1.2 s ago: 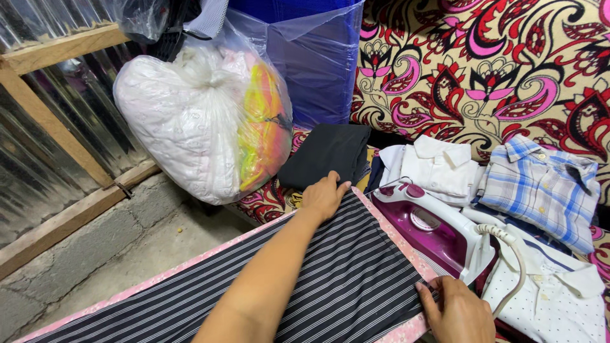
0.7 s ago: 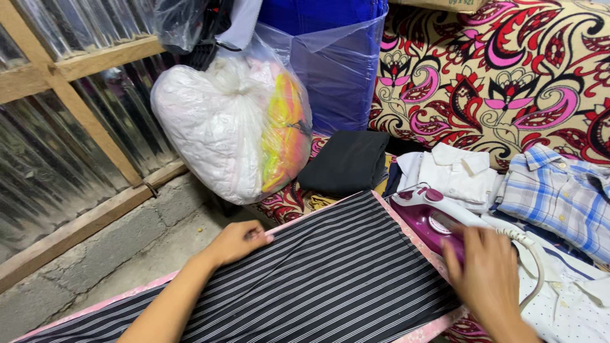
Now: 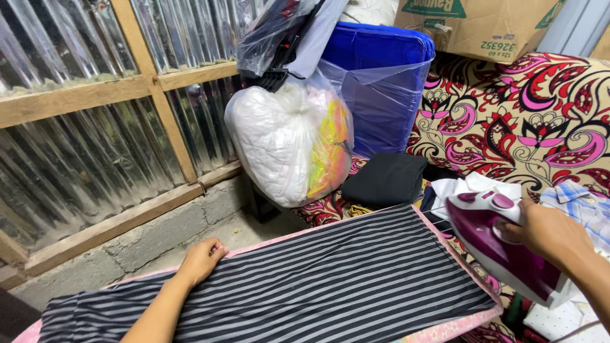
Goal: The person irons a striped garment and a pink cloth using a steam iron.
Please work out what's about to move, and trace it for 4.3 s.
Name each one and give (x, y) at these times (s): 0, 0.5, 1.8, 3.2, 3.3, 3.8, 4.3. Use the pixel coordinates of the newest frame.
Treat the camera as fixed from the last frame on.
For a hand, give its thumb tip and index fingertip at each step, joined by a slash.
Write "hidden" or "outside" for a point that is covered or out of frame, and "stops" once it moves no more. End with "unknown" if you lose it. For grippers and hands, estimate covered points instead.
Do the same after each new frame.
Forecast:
purple and white steam iron: (500, 240) (414, 285) (422, 226) (486, 292) (468, 289) (392, 245) (403, 293)
left hand: (227, 251)/(221, 254) (167, 274)/(156, 268) (313, 321)/(300, 290) (306, 327)/(291, 294) (306, 326)/(292, 293) (302, 329)/(288, 295) (303, 323)/(289, 292)
right hand: (501, 232)/(525, 222) (414, 268)/(432, 255) (419, 210)/(437, 203) (484, 273)/(508, 260) (463, 269)/(484, 255) (389, 231)/(399, 214) (414, 285)/(412, 259)

